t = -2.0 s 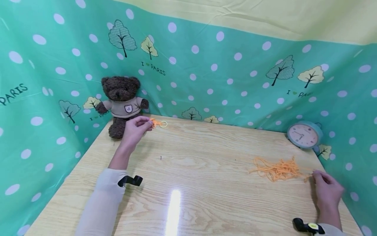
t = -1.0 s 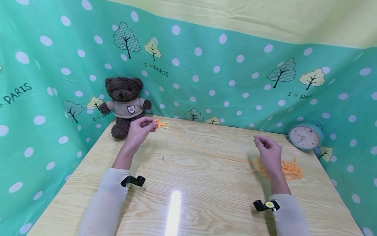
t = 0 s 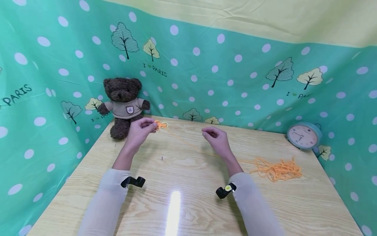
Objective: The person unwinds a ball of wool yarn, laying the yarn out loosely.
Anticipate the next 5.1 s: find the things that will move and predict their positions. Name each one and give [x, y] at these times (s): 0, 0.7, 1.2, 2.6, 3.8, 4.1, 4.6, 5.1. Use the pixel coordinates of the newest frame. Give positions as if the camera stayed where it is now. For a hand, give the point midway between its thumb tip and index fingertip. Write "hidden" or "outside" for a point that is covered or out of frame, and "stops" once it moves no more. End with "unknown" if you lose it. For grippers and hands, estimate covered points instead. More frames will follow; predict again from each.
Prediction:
right hand: [200, 132] [177, 138] [182, 136] [215, 133] [243, 135] [248, 135] [260, 134] [271, 137]

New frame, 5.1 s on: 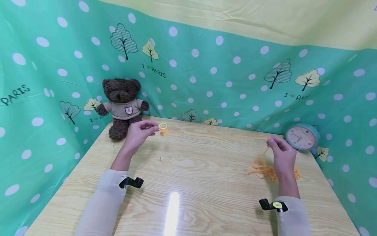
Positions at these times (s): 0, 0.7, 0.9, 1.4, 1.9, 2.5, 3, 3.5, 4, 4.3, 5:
orange wool yarn: [271, 170] [273, 171] [273, 171] [274, 171] [275, 171] [277, 171] [278, 172] [279, 171] [278, 172] [285, 171] [279, 172]
right hand: [269, 138] [284, 146] [284, 146] [286, 146] [292, 148] [305, 156] [316, 164] [319, 168] [300, 153] [251, 138] [189, 135]

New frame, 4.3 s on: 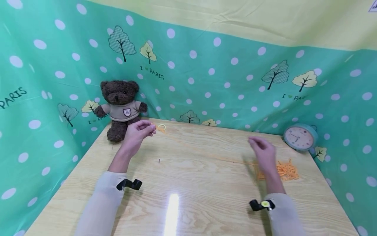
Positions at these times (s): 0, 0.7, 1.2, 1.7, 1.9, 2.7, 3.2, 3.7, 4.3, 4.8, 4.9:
orange wool yarn: [283, 171] [277, 172] [277, 172] [277, 172] [277, 171] [278, 172] [278, 172] [281, 171] [274, 172] stops
right hand: [249, 139] [187, 136] [171, 140] [177, 140] [187, 137] [212, 134] [222, 135] [240, 136] [252, 141] [272, 146] [276, 148]

